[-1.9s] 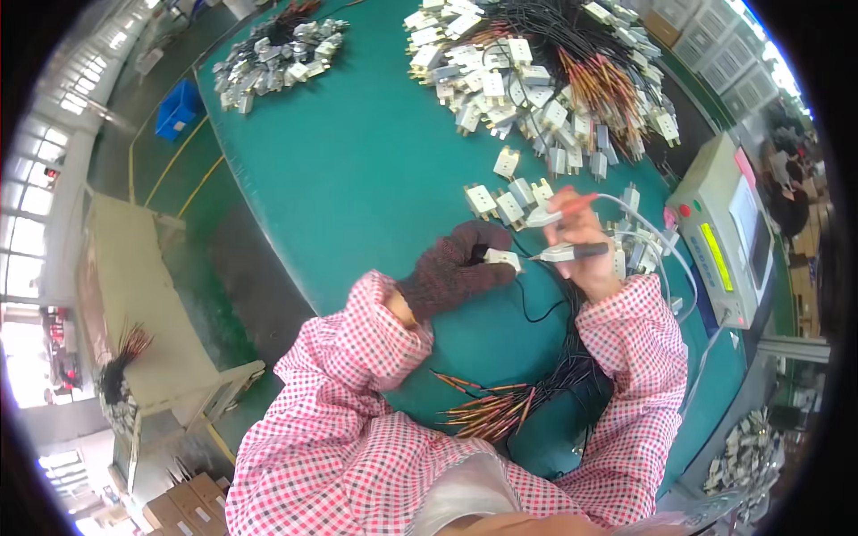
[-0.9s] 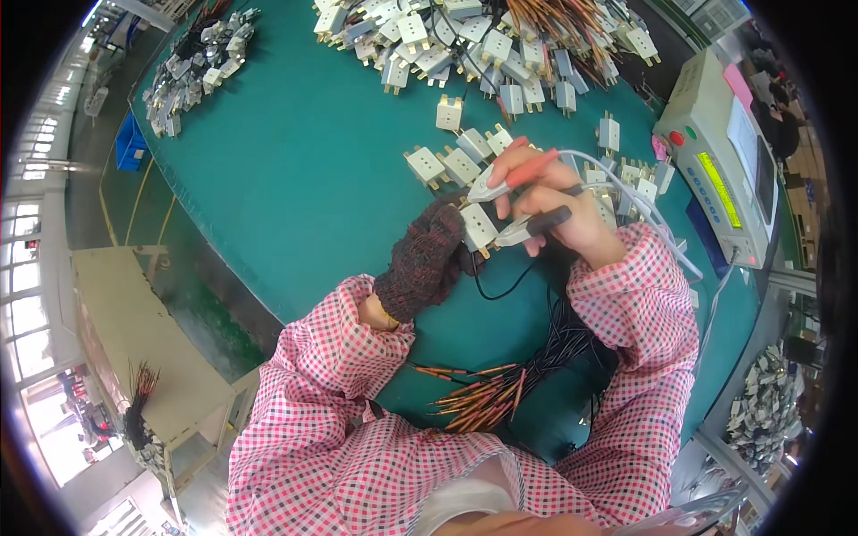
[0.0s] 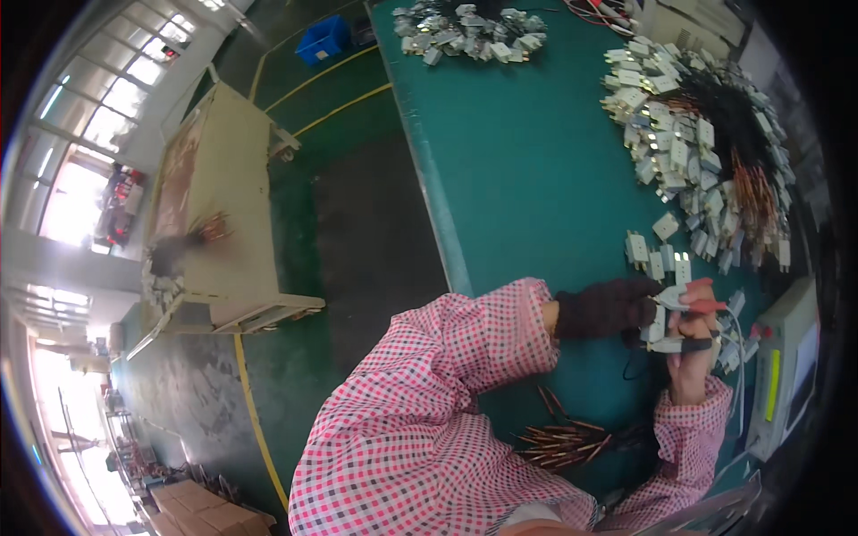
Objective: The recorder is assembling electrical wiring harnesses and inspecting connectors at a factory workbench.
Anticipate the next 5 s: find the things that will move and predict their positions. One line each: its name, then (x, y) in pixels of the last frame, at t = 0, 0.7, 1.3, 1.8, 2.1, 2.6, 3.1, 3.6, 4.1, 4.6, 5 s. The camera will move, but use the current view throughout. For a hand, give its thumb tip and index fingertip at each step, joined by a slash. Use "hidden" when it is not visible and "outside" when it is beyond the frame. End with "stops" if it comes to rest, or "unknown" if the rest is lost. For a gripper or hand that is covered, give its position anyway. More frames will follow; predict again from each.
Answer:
red-handled test clip: (685, 301) (679, 240) (677, 249) (669, 252) (633, 288) (666, 258) (677, 257) (671, 258) (664, 259) (657, 259) (592, 330)
black-handled test clip: (678, 346) (672, 282) (673, 287) (664, 293) (646, 339) (666, 298) (675, 294) (671, 294) (665, 294) (656, 297) (665, 298)
white thermostat with black lead: (654, 323) (617, 321) stops
white thermostat with black lead: (637, 248) (622, 251) (622, 270) (611, 278) (565, 321) (574, 300) stops
white thermostat with black lead: (656, 264) (656, 264) (656, 264) (656, 264) (656, 264) (640, 277) (639, 277) (636, 278) (634, 282) (628, 283) (608, 298)
left hand: (646, 314)/(655, 298) (620, 278)/(643, 240) (628, 282)/(650, 254) (624, 288)/(648, 257) (643, 239)/(644, 226) (627, 297)/(643, 272) (625, 295)/(642, 275) (624, 296)/(640, 276) (619, 297)/(644, 272) (618, 300)/(646, 261) (645, 272)/(647, 246)
right hand: (687, 319)/(691, 300) (680, 273)/(673, 244) (682, 264)/(667, 259) (667, 275)/(662, 255) (647, 327)/(623, 309) (670, 280)/(659, 265) (679, 277)/(668, 268) (677, 280)/(661, 267) (666, 278)/(655, 273) (658, 281)/(647, 275) (600, 351)/(584, 345)

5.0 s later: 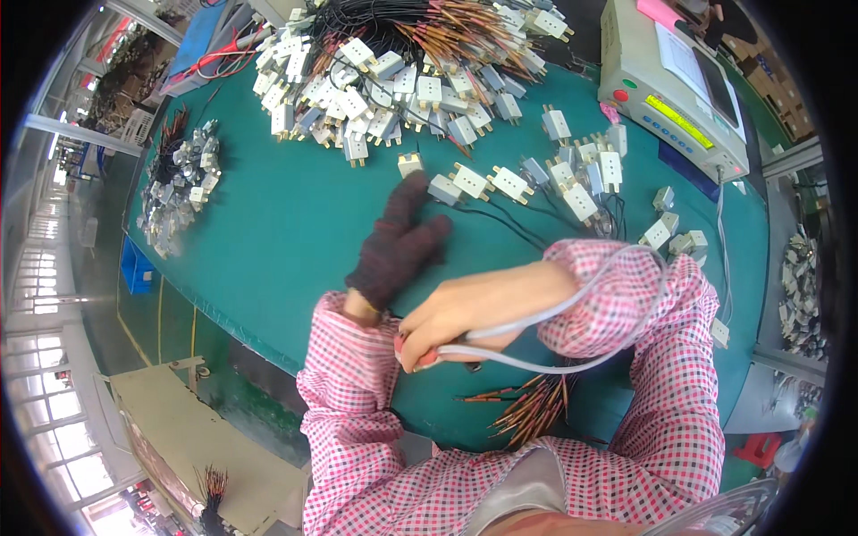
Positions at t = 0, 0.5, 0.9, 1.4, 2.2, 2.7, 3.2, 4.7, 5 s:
red-handled test clip: (417, 356) (455, 177) (455, 188) (451, 198) (485, 157) (487, 165) (482, 166) (484, 149) (485, 149)
black-handled test clip: (470, 229) (485, 211) (487, 218) (480, 227) (520, 187) (517, 196) (509, 199) (508, 188) (509, 189)
white thermostat with black lead: (427, 288) (424, 325) (424, 325) (424, 325) hidden hidden hidden hidden hidden
white thermostat with black lead: (444, 190) (440, 216) (446, 235) (448, 241) (433, 337) stops
white thermostat with black lead: (469, 181) hidden hidden hidden (477, 202) (473, 210) stops
left hand: (440, 221)/(427, 191) (440, 229)/(423, 206) (444, 250)/(440, 210) (447, 257)/(441, 210) (473, 216)/(459, 181) (466, 222)/(467, 192) (466, 225)/(464, 189) (474, 227)/(475, 194) (473, 225)/(474, 195)
right hand: (442, 362)/(424, 373) (479, 190)/(452, 191) (477, 198)/(452, 206) (467, 212)/(449, 219) (501, 177)/(478, 174) (507, 181)/(481, 183) (501, 180)/(480, 186) (504, 165)/(474, 161) (503, 166)/(473, 162)

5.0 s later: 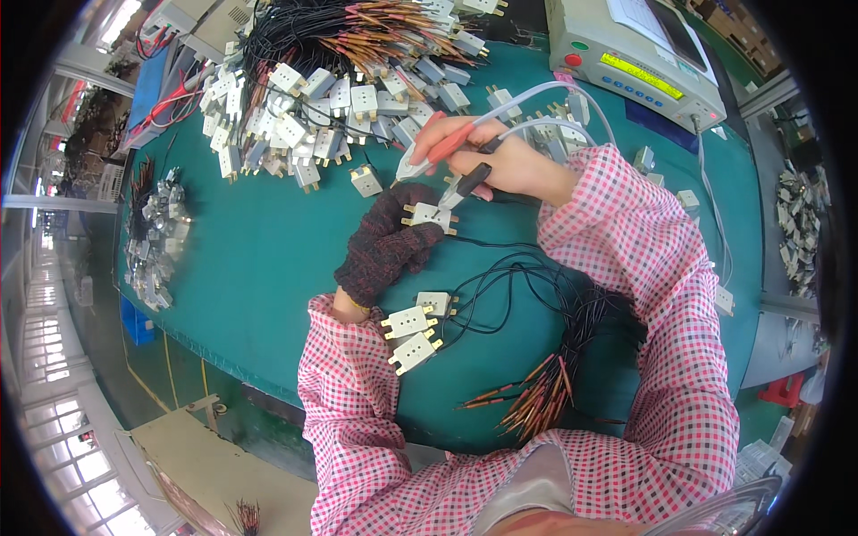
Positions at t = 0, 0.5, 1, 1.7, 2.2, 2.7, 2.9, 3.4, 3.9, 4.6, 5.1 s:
red-handled test clip: (430, 150) (431, 172) (444, 172) (444, 184) (438, 191) (482, 96) (480, 105) (469, 166) (464, 178) (454, 183) (478, 94)
black-handled test clip: (464, 186) (464, 202) (475, 208) (482, 220) (477, 231) (518, 139) (514, 139) (517, 194) (507, 207) (498, 213) (506, 120)
white thermostat with black lead: (430, 217) (435, 216) (426, 221) (427, 234) (430, 235) (440, 427) (425, 368) stops
white thermostat with black lead: hidden hidden hidden hidden hidden (471, 182) (471, 182) (453, 225) (456, 235) (450, 233) (499, 392)
left hand: (436, 230)/(432, 198) (443, 231)/(435, 199) (430, 235)/(418, 198) (425, 245)/(418, 196) (432, 246)/(423, 196) (431, 214)/(467, 251) (473, 215)/(449, 172) (457, 245)/(453, 203) (460, 257)/(464, 224) (455, 246)/(455, 207) (492, 184)/(492, 149)
right hand: (453, 164)/(420, 166) (458, 186)/(424, 185) (464, 191)/(440, 189) (459, 206)/(438, 198) (455, 219)/(434, 208) (487, 113)/(467, 109) (487, 112)/(470, 111) (489, 185)/(469, 181) (482, 205)/(460, 199) (473, 212)/(452, 207) (488, 104)/(466, 97)

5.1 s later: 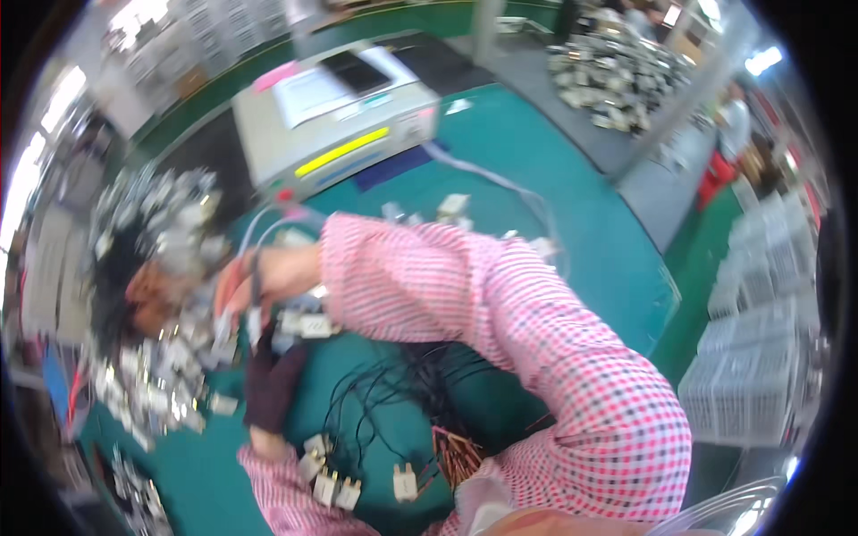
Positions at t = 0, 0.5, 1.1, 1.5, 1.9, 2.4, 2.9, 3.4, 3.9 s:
red-handled test clip: (225, 308) (240, 325) (254, 343) (258, 347) (260, 356) (278, 364) (293, 365) (299, 372) (310, 256)
black-handled test clip: (255, 308) (271, 322) (289, 337) (295, 348) (290, 369) (307, 376) (311, 346) (317, 315) (323, 283)
white thermostat with black lead: (290, 323) (275, 364) (284, 372) (290, 378) (291, 392) (303, 390) (313, 394) (314, 399) (308, 416)
left hand: (292, 347)/(280, 318) (281, 371)/(262, 348) (292, 386)/(267, 340) (305, 396)/(284, 354) (302, 395)/(286, 353) (307, 400)/(291, 347) (319, 401)/(311, 358) (320, 411)/(302, 349) (304, 345)/(315, 357)
right hand: (233, 312)/(223, 313) (251, 333)/(244, 334) (270, 347)/(262, 352) (275, 362)/(272, 362) (274, 387)/(270, 384) (295, 392)/(286, 385) (306, 392)/(302, 387) (305, 393)/(302, 387) (303, 268)/(299, 265)

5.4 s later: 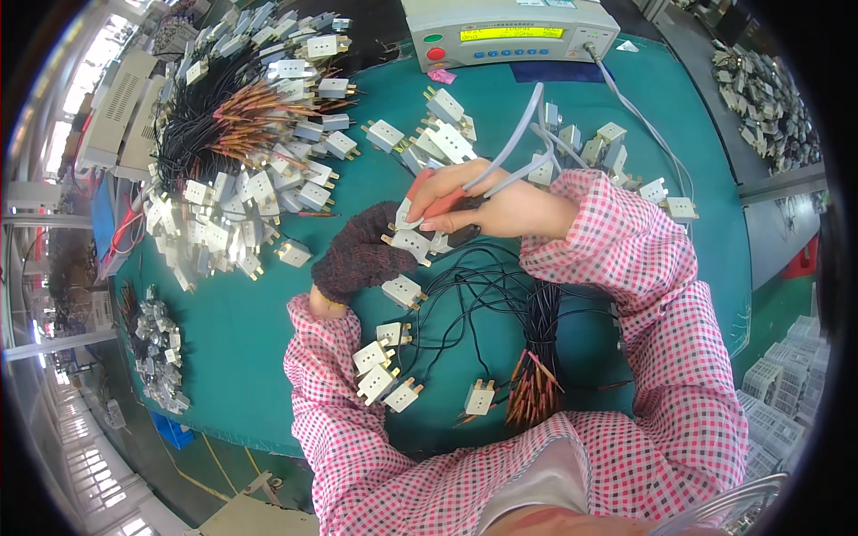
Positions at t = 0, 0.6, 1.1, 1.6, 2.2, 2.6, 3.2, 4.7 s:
red-handled test clip: (424, 205) (438, 131) (448, 137) (450, 178) (447, 185) (440, 191) (442, 193) (442, 166)
black-handled test clip: (453, 239) (482, 176) (473, 173) (494, 206) (486, 214) (477, 229) (480, 229) (468, 203)
white thermostat with black lead: (410, 244) (392, 331) (388, 325) stops
white thermostat with black lead: hidden (448, 206) (442, 221) (436, 235) (439, 238) (440, 234) (440, 236) (434, 258)
left hand: (410, 260)/(413, 217) (377, 205)/(423, 199) (442, 238)/(431, 204) (420, 246)/(423, 204) (423, 246)/(431, 209) (424, 242)/(431, 214) (423, 243)/(430, 205) (405, 205)/(426, 201)
right hand: (428, 233)/(414, 224) (451, 151)/(435, 143) (447, 147)/(436, 145) (465, 202)/(447, 195) (459, 214)/(441, 204) (446, 226)/(433, 217) (449, 227)/(438, 216) (448, 195)/(432, 185)

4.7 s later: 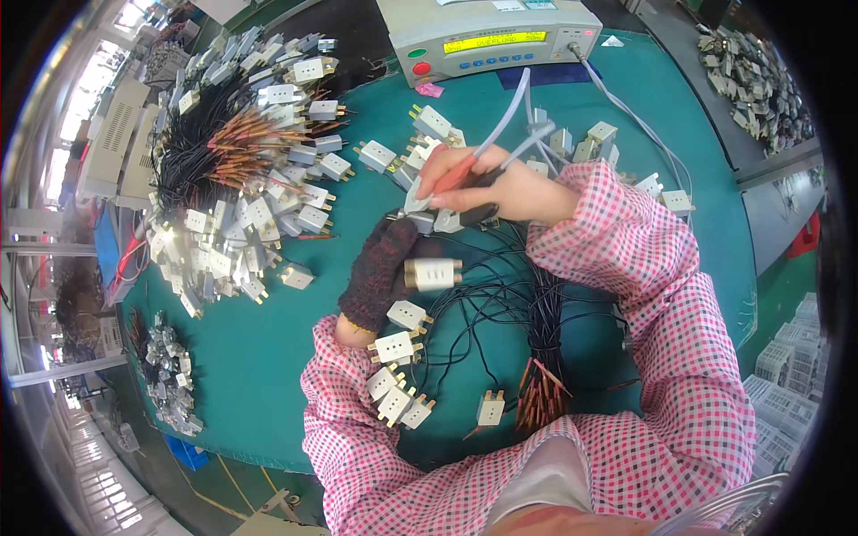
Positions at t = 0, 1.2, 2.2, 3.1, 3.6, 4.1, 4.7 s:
red-handled test clip: (434, 184) (428, 205) (412, 172) (494, 118) (526, 100) (530, 92) (530, 91)
black-handled test clip: (463, 218) (459, 232) (434, 207) hidden hidden hidden hidden
white thermostat with black lead: (433, 275) (447, 290) (447, 290) (447, 290) hidden hidden hidden
white thermostat with black lead: (421, 222) (406, 257) (393, 264) (507, 214) hidden hidden hidden
left hand: (402, 223)/(423, 217) (411, 277)/(407, 227) (359, 250)/(398, 246) (502, 200)/(504, 189) (555, 193)/(544, 181) (596, 173)/(591, 158) (578, 216)/(559, 206)
right hand: (442, 212)/(426, 203) (430, 224)/(424, 229) (408, 192)/(402, 191) (519, 151)/(503, 140) (533, 123)/(524, 112) (534, 109)/(534, 102) (530, 104)/(531, 99)

